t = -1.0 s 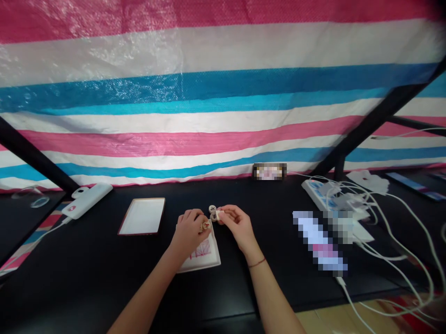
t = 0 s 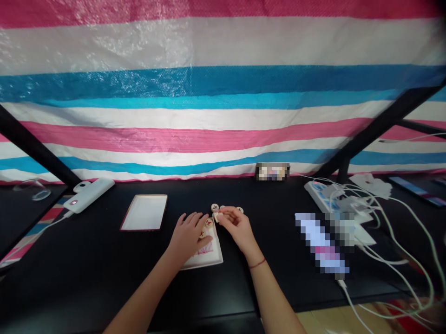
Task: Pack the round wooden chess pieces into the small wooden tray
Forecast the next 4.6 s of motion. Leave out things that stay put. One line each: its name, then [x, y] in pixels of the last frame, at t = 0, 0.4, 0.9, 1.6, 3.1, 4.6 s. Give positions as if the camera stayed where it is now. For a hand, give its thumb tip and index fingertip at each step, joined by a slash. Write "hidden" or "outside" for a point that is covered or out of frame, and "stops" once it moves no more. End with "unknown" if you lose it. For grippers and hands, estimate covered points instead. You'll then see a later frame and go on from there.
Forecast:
left hand: [208, 235]/[209, 218] [217, 231]/[215, 213] [207, 236]/[213, 230] [211, 238]/[210, 233] [210, 237]/[209, 228] [209, 235]/[212, 233]

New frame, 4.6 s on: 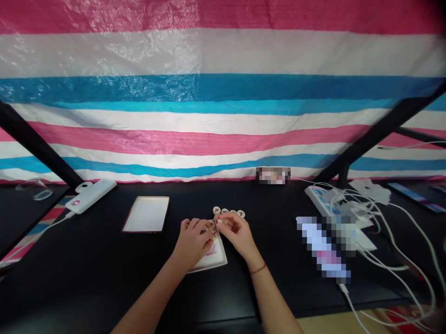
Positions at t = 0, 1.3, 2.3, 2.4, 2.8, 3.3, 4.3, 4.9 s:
round wooden chess piece, red character: [220, 223] [212, 235] [211, 234] stops
round wooden chess piece, black character: [216, 211] [216, 211] [216, 211] [216, 211] [216, 211] [215, 209] [195, 223] [215, 217]
left hand: [211, 237]/[213, 235] [195, 244]/[202, 218] [185, 242]/[199, 216] [186, 242]/[199, 217] [189, 245]/[201, 219] [191, 241]/[200, 216] [184, 241]/[189, 233] [187, 252]/[187, 258]
right hand: [218, 225]/[219, 219] [216, 242]/[211, 240] [202, 242]/[194, 239] [201, 242]/[195, 240] [217, 226]/[212, 222] [212, 208]/[214, 206] [195, 223]/[196, 219] [214, 213]/[214, 212]

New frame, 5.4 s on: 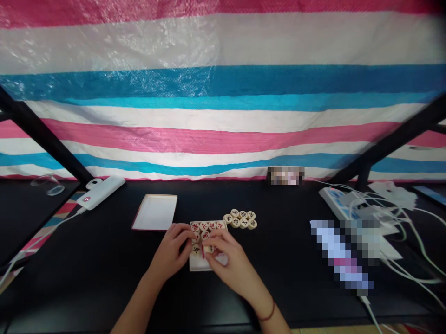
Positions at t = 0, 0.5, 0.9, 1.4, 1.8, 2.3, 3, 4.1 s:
small shallow wooden tray: [210, 245] [209, 245] [210, 245] [209, 243] [209, 244] [208, 245] [209, 238] [210, 230]
round wooden chess piece, black character: [198, 249] [195, 251] [195, 246] [196, 247] [196, 247] [193, 248] [194, 243] [198, 236]
left hand: [191, 240]/[197, 240] [188, 237]/[195, 230] [188, 234]/[194, 221] [188, 239]/[195, 223] [187, 241]/[193, 227] [188, 245]/[194, 237] [196, 245]/[196, 229] [209, 247]/[208, 242]
right hand: [208, 254]/[201, 247] [202, 257]/[196, 252] [201, 251]/[194, 246] [238, 217]/[236, 218] [228, 250]/[223, 244] [200, 262]/[193, 248] [235, 231]/[229, 223] [236, 218]/[228, 213]

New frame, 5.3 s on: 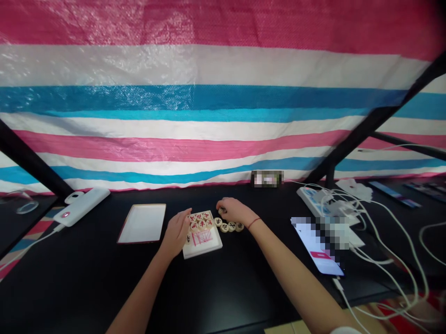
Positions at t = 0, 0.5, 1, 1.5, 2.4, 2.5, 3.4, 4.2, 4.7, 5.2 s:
round wooden chess piece, black character: [188, 238] [188, 238] [189, 241] [189, 243] [188, 244] [188, 244] [189, 245] [189, 244] [189, 244] [184, 246]
round wooden chess piece, black character: [222, 211] [224, 239] [210, 237] [196, 243] stops
round wooden chess piece, black character: hidden [230, 219] [230, 219] [230, 219] [230, 219] [230, 219] hidden [229, 212] [227, 211] [218, 220]
left hand: [187, 217]/[193, 211] [187, 220]/[192, 211] [190, 240]/[201, 225] [189, 250]/[198, 231] [189, 251]/[200, 226] [191, 252]/[200, 225] [192, 248]/[200, 226] [192, 249]/[201, 226] [192, 249]/[199, 224] [187, 252]/[194, 224]
right hand: [224, 212]/[217, 211] [222, 241]/[221, 234] [213, 241]/[212, 232] [201, 248]/[195, 243] [201, 248]/[199, 242] [200, 248]/[198, 239] [219, 214]/[216, 211] [228, 219]/[226, 215] [227, 214]/[224, 208] [218, 219]/[216, 217]

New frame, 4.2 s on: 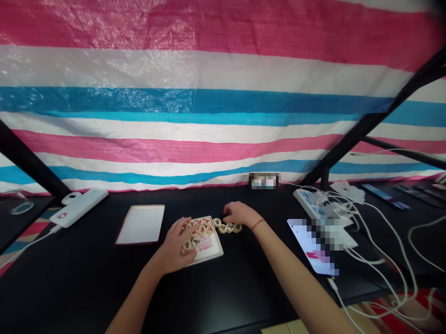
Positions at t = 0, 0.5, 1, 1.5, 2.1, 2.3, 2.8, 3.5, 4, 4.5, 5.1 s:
small shallow wooden tray: [201, 239] [201, 239] [197, 242] [190, 244] stops
round wooden chess piece, black character: [187, 245] [187, 244] [182, 247] [176, 248] hidden hidden hidden hidden hidden hidden hidden
round wooden chess piece, black character: [227, 212] [225, 212] [217, 220] [198, 245] [190, 238] [185, 233] [186, 239] [187, 246] [187, 247] [187, 246] hidden
left hand: [191, 250]/[199, 227] [190, 250]/[198, 225] [185, 253]/[192, 225] [183, 257]/[186, 225] [192, 241]/[196, 230] [185, 235]/[186, 229] [201, 254]/[200, 248] [191, 248]/[197, 228] [191, 249]/[197, 228] [190, 247]/[197, 228] [201, 246]/[206, 226]
right hand: [226, 220]/[224, 215] [225, 214]/[222, 209] [216, 220]/[215, 217] [198, 248]/[195, 240] [197, 237]/[197, 231] [220, 225]/[219, 223] [215, 232]/[214, 228] [201, 251]/[193, 247] [201, 249]/[194, 248] [201, 247]/[195, 249] [211, 239]/[203, 239]

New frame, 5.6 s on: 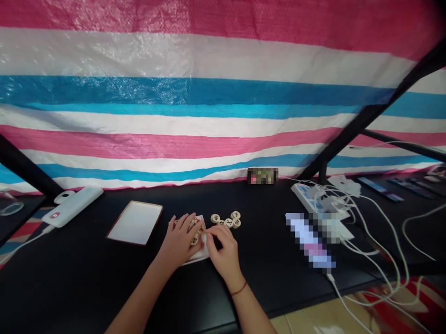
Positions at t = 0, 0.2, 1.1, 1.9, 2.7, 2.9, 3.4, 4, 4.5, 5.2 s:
round wooden chess piece, black character: [236, 215] [236, 215] [209, 223] [220, 222] [218, 225] [217, 226] [208, 238] [203, 237] [203, 236] [204, 230]
left hand: [199, 239]/[203, 223] [200, 242]/[203, 223] [201, 234]/[202, 217] [209, 240]/[206, 239] [207, 248]/[205, 244] [203, 245]/[204, 242] [199, 242]/[200, 220] [196, 246]/[197, 221] [196, 243]/[196, 222] [197, 237]/[196, 214]
right hand: [210, 233]/[203, 236] [229, 229]/[223, 228] [207, 222]/[206, 216] [215, 222]/[215, 219] [214, 225]/[213, 221] [212, 226]/[212, 222] [207, 241]/[202, 235] [205, 244]/[202, 244] [206, 244]/[204, 244] [212, 216]/[211, 210]

